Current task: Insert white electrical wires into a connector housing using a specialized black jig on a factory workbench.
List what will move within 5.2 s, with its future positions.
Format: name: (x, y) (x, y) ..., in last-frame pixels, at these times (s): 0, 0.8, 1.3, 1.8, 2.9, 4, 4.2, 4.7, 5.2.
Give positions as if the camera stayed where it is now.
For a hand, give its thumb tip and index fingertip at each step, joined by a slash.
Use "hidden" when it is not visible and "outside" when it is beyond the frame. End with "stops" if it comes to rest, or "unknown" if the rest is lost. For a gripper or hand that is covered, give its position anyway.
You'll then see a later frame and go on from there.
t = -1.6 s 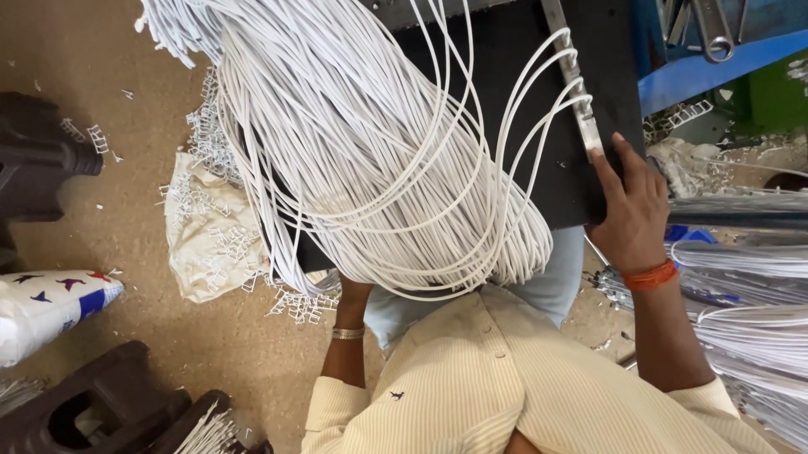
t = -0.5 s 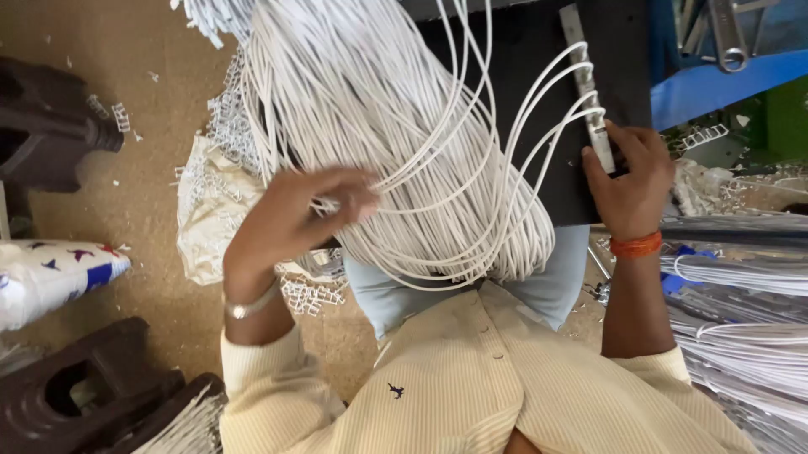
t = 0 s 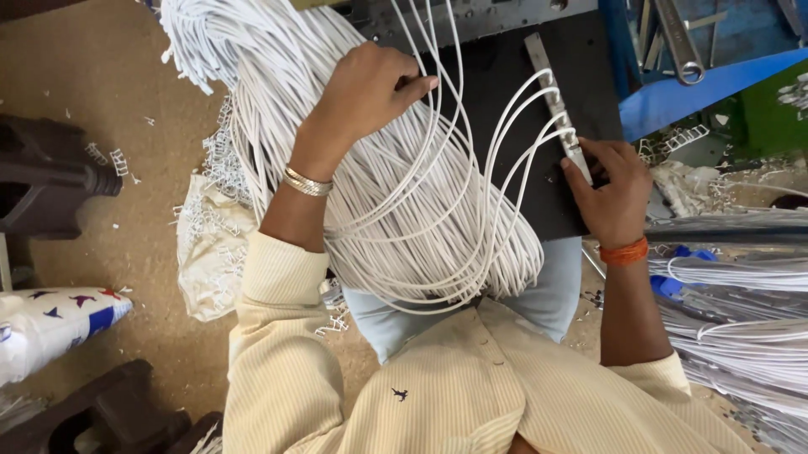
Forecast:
bunch of four white cables: (436, 132) (436, 132) (436, 119) (435, 109) (412, 119) (421, 115) stops
left hand: (435, 85)/(406, 93) (430, 66)/(410, 77) (448, 36)/(427, 10) (432, 9)/(448, 19) (428, 21)/(444, 29) (436, 19)/(452, 24) (435, 17)/(454, 20) (427, 12)/(449, 20) (420, 5)/(438, 15)
right hand: (566, 163)/(581, 142) (570, 161)/(584, 139) (568, 160)/(580, 139) (571, 164)/(584, 141) (574, 117)/(575, 113) (585, 117)/(586, 111) stops

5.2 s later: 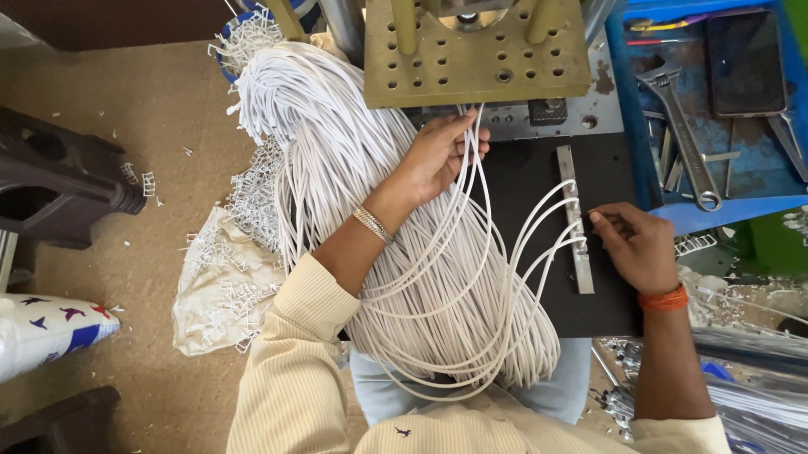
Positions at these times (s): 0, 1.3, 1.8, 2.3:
right hand: (595, 217)/(597, 212) (592, 214)/(595, 210) (737, 223)/(735, 220) (734, 249)/(732, 245)

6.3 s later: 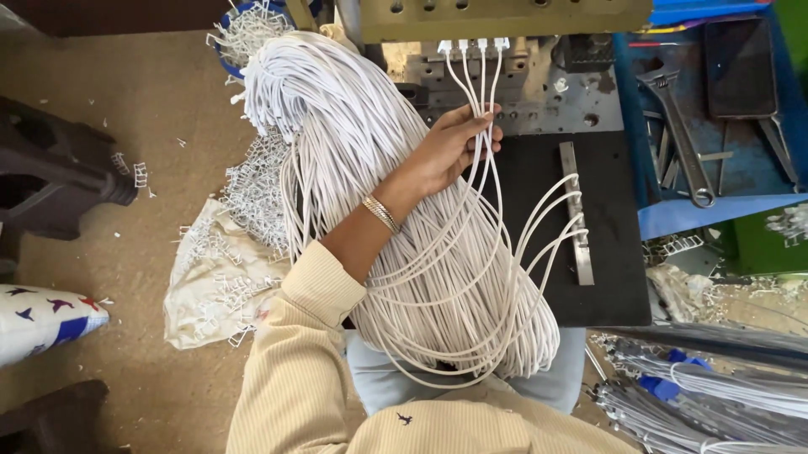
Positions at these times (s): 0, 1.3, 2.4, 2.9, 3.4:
slotted metal jig bar: (480, 48) (452, 52) (524, 111) (475, 189) (605, 168)
bunch of four white cables: (480, 179) (478, 174) (377, 193) (442, 346) (324, 359)
left hand: (486, 114)/(499, 112) (483, 114)/(488, 117) (371, 185)/(378, 213) (419, 367)/(414, 377) (237, 339)/(258, 340)
right hand: (745, 186)/(740, 161) (464, 54)/(481, 59) (582, 134)/(594, 141) (519, 207)/(539, 197) (633, 204)/(642, 213)

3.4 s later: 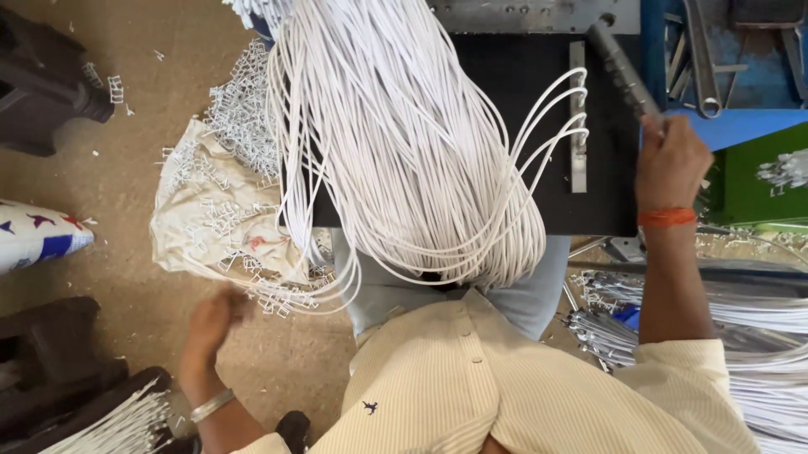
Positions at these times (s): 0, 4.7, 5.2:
slotted metal jig bar: (627, 78) (617, 111) (617, 111)
right hand: (652, 124)/(661, 135) (554, 172)/(556, 160) (557, 172)/(559, 161)

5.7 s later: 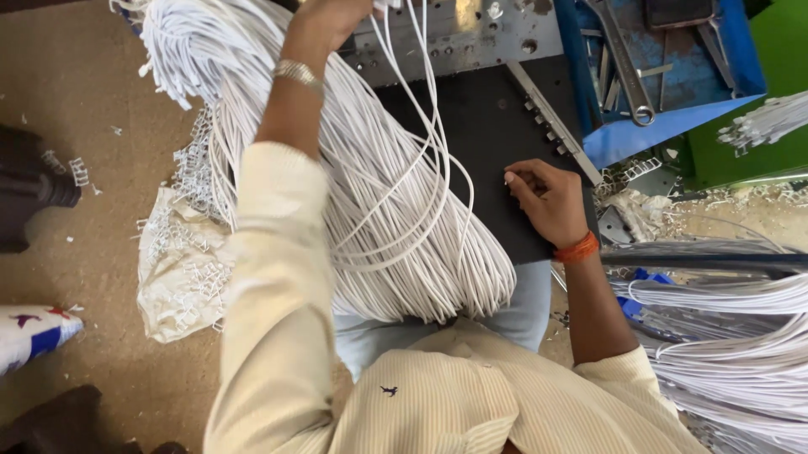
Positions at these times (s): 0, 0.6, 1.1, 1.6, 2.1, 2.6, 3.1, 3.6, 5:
slotted metal jig bar: (555, 122) (555, 122) (555, 122) (546, 116) (531, 131) (528, 132) (532, 142) stops
bunch of white cables with USB plugs: hidden hidden hidden hidden hidden hidden hidden (318, 290) (337, 322)
left hand: (380, 18)/(370, 29) (328, 341)/(343, 320) (353, 291)/(345, 276) (331, 301)/(341, 284) (336, 296)/(337, 309) (333, 295)/(336, 296) (338, 294)/(341, 297) (348, 300)/(339, 302) (354, 323)/(362, 325)
right hand: (509, 176)/(510, 170) (527, 223)/(533, 197) (548, 249)/(528, 208) (564, 171)/(576, 144) (561, 175)/(558, 166) (534, 179)/(540, 169) (490, 200)/(491, 191) (461, 226)/(473, 203) (408, 349)/(393, 271)

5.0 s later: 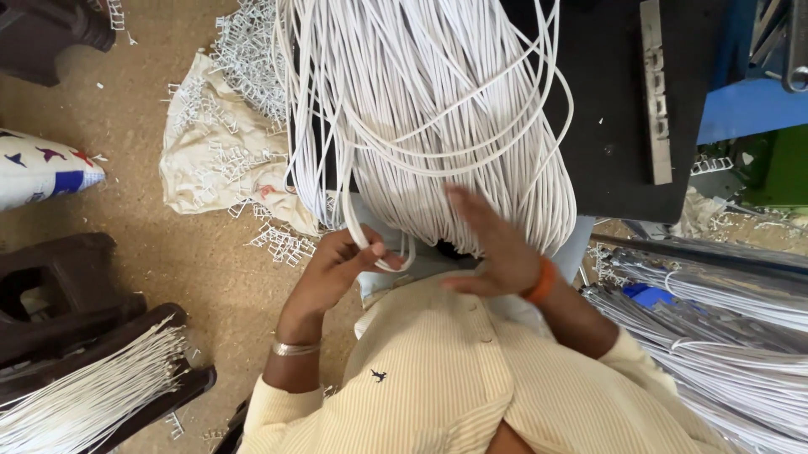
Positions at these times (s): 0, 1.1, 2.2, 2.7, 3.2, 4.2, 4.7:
slotted metal jig bar: (655, 92) (655, 92) (678, 89) (670, 76) (660, 84) (647, 77) (660, 89)
bunch of white cables with USB plugs: (366, 242) (685, 115) (687, 180) (668, 175) (655, 176) (650, 179) (656, 176)
single white cable: hidden hidden (620, 90) (551, 105) (538, 104) (557, 100) (549, 110)
left hand: (384, 248)/(391, 252) (663, 141)/(656, 131) (691, 8)/(693, 11) (667, 1)/(668, 5) (651, 13)/(641, 14) (666, 1)/(658, 3) (689, 76)/(681, 56)
right hand: (439, 289)/(449, 202) (709, 148)/(715, 129) (734, 150)/(688, 152) (706, 145)/(655, 153) (691, 149)/(653, 155) (688, 153)/(650, 152) (698, 148)/(664, 132)

